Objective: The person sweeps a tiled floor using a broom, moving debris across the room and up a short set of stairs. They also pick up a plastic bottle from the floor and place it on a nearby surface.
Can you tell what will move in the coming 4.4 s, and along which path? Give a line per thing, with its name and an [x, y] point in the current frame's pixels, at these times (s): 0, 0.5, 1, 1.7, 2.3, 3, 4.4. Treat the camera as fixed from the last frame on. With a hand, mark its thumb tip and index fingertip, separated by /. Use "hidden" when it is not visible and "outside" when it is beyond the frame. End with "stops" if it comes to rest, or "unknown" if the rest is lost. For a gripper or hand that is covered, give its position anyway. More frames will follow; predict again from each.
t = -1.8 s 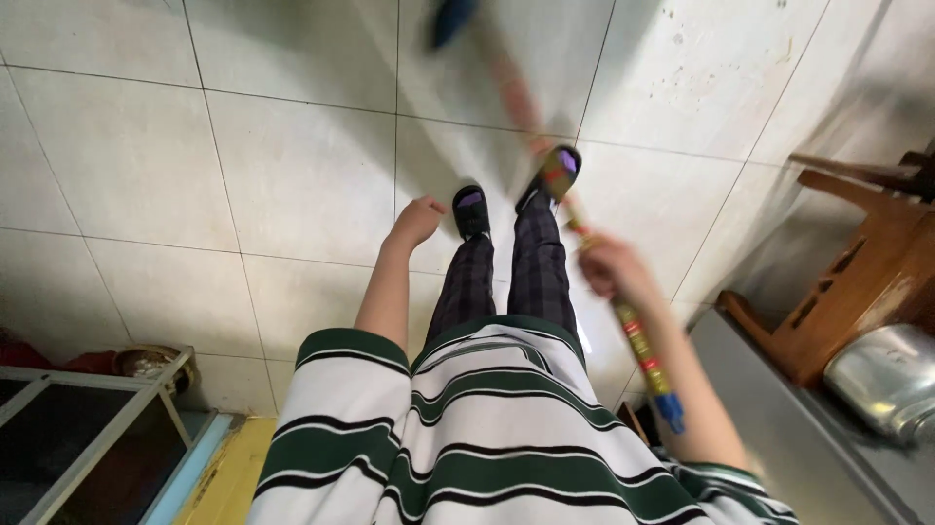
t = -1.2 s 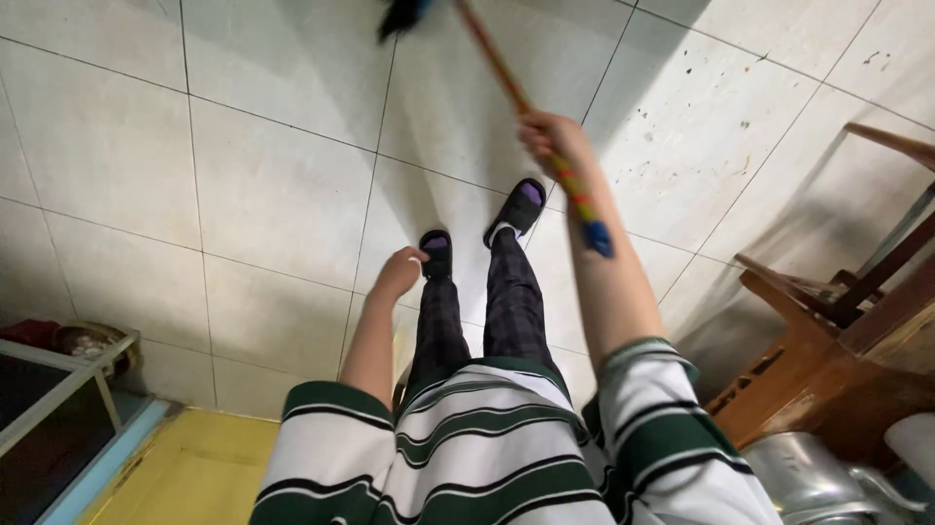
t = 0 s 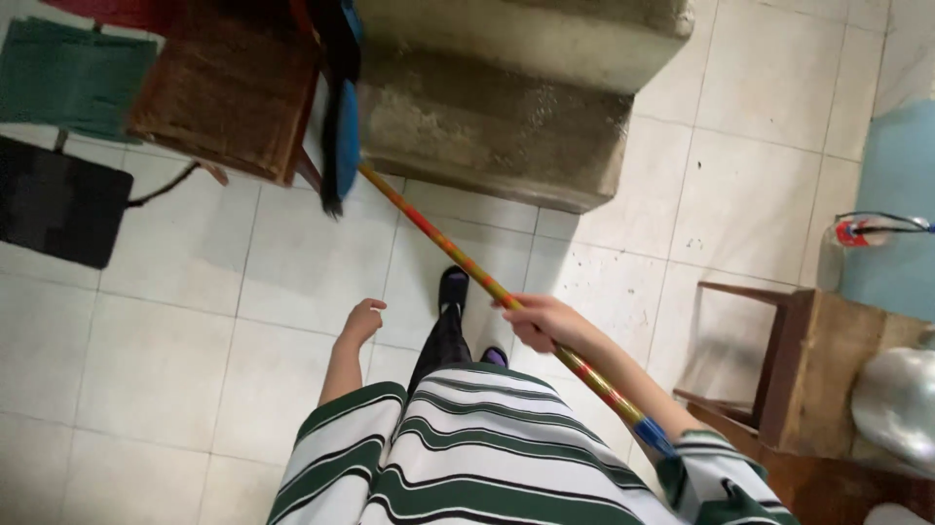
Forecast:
broom with red and yellow handle and blue head: [446, 245] [499, 162] [636, 191] [614, 195] [660, 201] [798, 210] [778, 46]
left hand: [379, 324]/[387, 307] [371, 247]/[377, 238] [393, 229]/[396, 218] [412, 231]/[411, 223] [464, 192]/[464, 187] [433, 201]/[437, 201] [409, 159]/[415, 163]
right hand: [503, 313]/[501, 310] [529, 208]/[530, 210] [645, 264]/[643, 256] [634, 240]/[624, 237] [700, 300]/[686, 289] [798, 299]/[799, 285] [784, 143]/[775, 127]

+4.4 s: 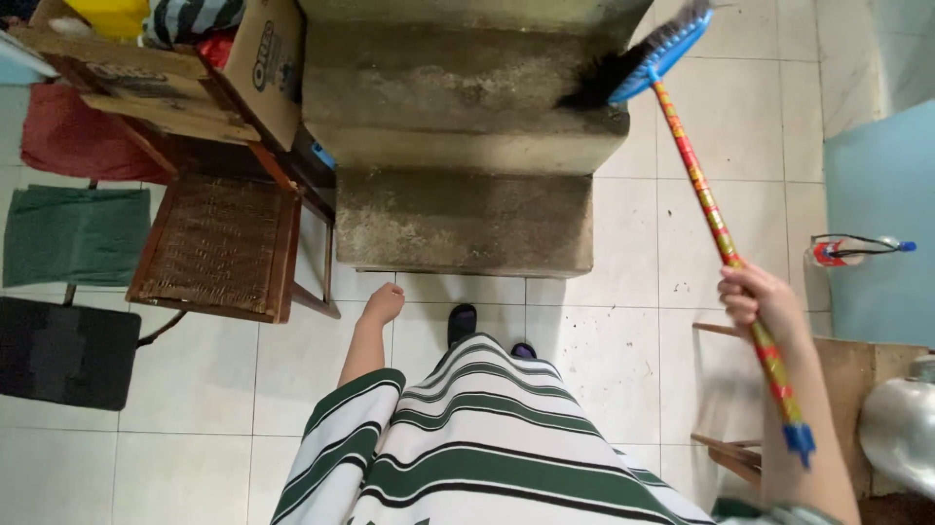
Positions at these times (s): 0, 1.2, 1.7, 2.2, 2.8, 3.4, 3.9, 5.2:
broom with red and yellow handle and blue head: [701, 190] [722, 213] [637, 230] [648, 142] outside [620, 149] [585, 135] [684, 201]
left hand: [397, 295]/[403, 292] [430, 304]/[428, 302] [437, 307]/[437, 303] [420, 312]/[422, 311] [374, 335]/[374, 329] [415, 314]/[415, 305] [409, 342]/[406, 334] [417, 343]/[414, 339]
right hand: [725, 277]/[715, 255] [727, 310]/[728, 298] [674, 317]/[667, 303] [715, 321]/[700, 288] [562, 45]/[565, 48] [671, 272]/[661, 254] [639, 237]/[637, 225] [710, 267]/[712, 260]

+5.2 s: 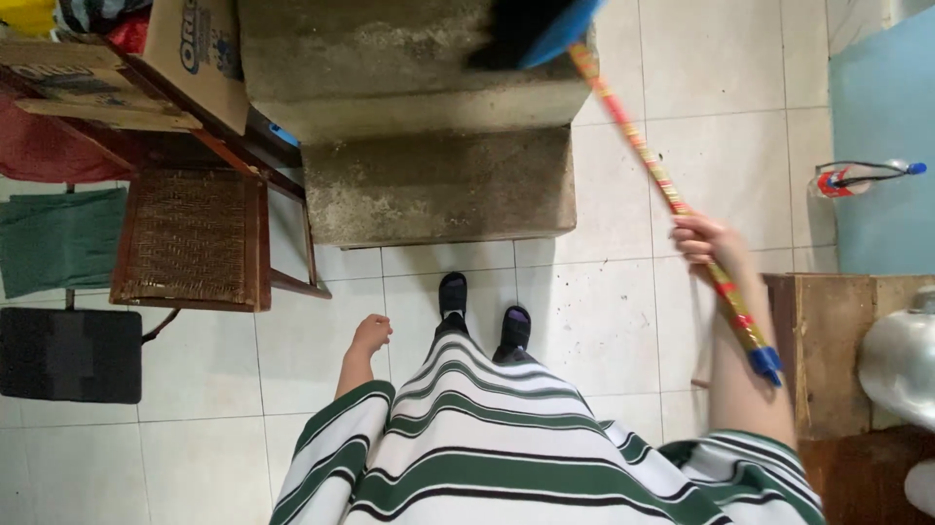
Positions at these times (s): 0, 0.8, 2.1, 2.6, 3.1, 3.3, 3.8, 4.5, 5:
broom with red and yellow handle and blue head: [643, 152] [656, 181] [654, 249] [603, 407] [521, 476] [554, 380] [604, 401] outside [715, 496]
left hand: [390, 324]/[390, 318] [424, 295]/[428, 290] [458, 308]/[459, 301] [450, 294]/[452, 290] [499, 322]/[499, 318] [488, 316]/[488, 312] [532, 323]/[530, 320] [560, 448]/[556, 443] [559, 438]/[552, 435]
right hand: [673, 221]/[676, 213] [694, 267]/[684, 245] [652, 320]/[662, 295] [551, 491]/[567, 484] [488, 468]/[480, 470] [514, 372]/[501, 374] [530, 462]/[531, 460] outside [684, 513]/[694, 513]

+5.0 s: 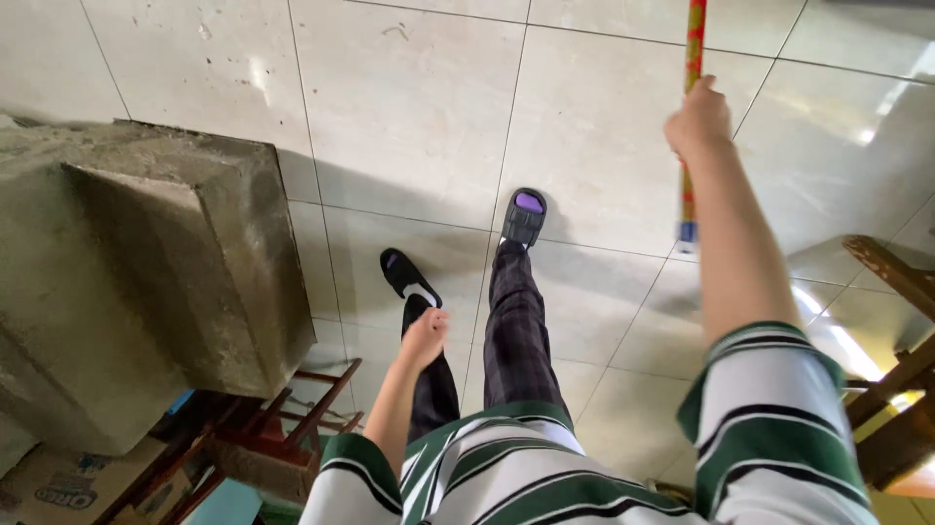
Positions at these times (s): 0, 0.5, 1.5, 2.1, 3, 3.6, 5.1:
broom with red and yellow handle and blue head: [697, 22] [650, 173] [512, 200] [807, 228] [550, 262] [606, 179] [255, 224]
left hand: [443, 320]/[449, 314] [448, 317]/[449, 303] [461, 316]/[465, 297] [443, 316]/[451, 297] [434, 318]/[439, 297] [452, 318]/[459, 302] [300, 318]/[305, 302]
right hand: [685, 115]/[703, 84] [665, 302]/[677, 283] [511, 313]/[532, 291] [790, 326]/[792, 326] [617, 419]/[624, 398] [587, 286]/[607, 262] [316, 293]/[326, 302]

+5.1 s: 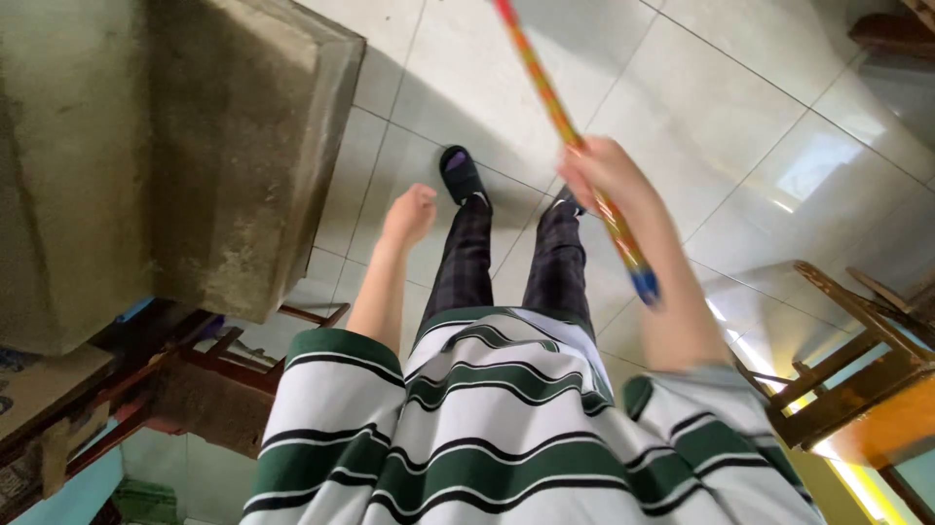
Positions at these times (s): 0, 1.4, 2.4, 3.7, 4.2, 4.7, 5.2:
broom with red and yellow handle and blue head: [536, 73] outside outside outside outside [659, 45] outside
left hand: [431, 208]/[434, 195] [382, 175]/[396, 166] [453, 148]/[455, 142] [441, 163]/[443, 154] [456, 145]/[459, 135] [435, 148]/[438, 139] [435, 157]/[443, 147]
right hand: [562, 158]/[568, 170] [641, 106]/[651, 101] [624, 38]/[628, 37] [663, 93]/[668, 92] [546, 102]/[551, 104] [683, 132]/[698, 144] outside

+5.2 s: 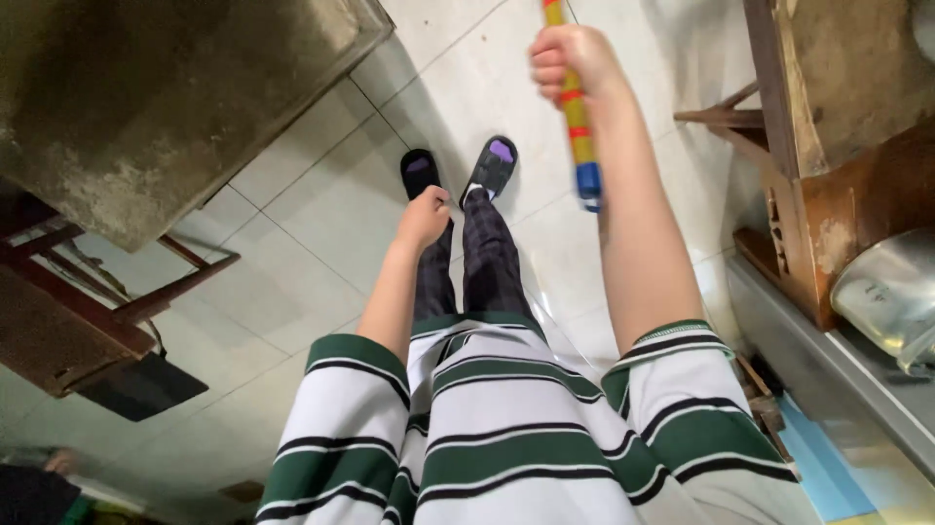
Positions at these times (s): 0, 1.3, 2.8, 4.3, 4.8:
broom with red and yellow handle and blue head: [554, 12] [438, 88] [528, 88] [582, 44] outside
left hand: [440, 205]/[448, 195] [342, 224]/[348, 213] [397, 246]/[398, 233] [421, 150]/[421, 139] [362, 141]/[369, 135]
right hand: [535, 50]/[549, 53] [444, 178]/[463, 180] [617, 121]/[626, 118] [748, 49]/[726, 50] outside

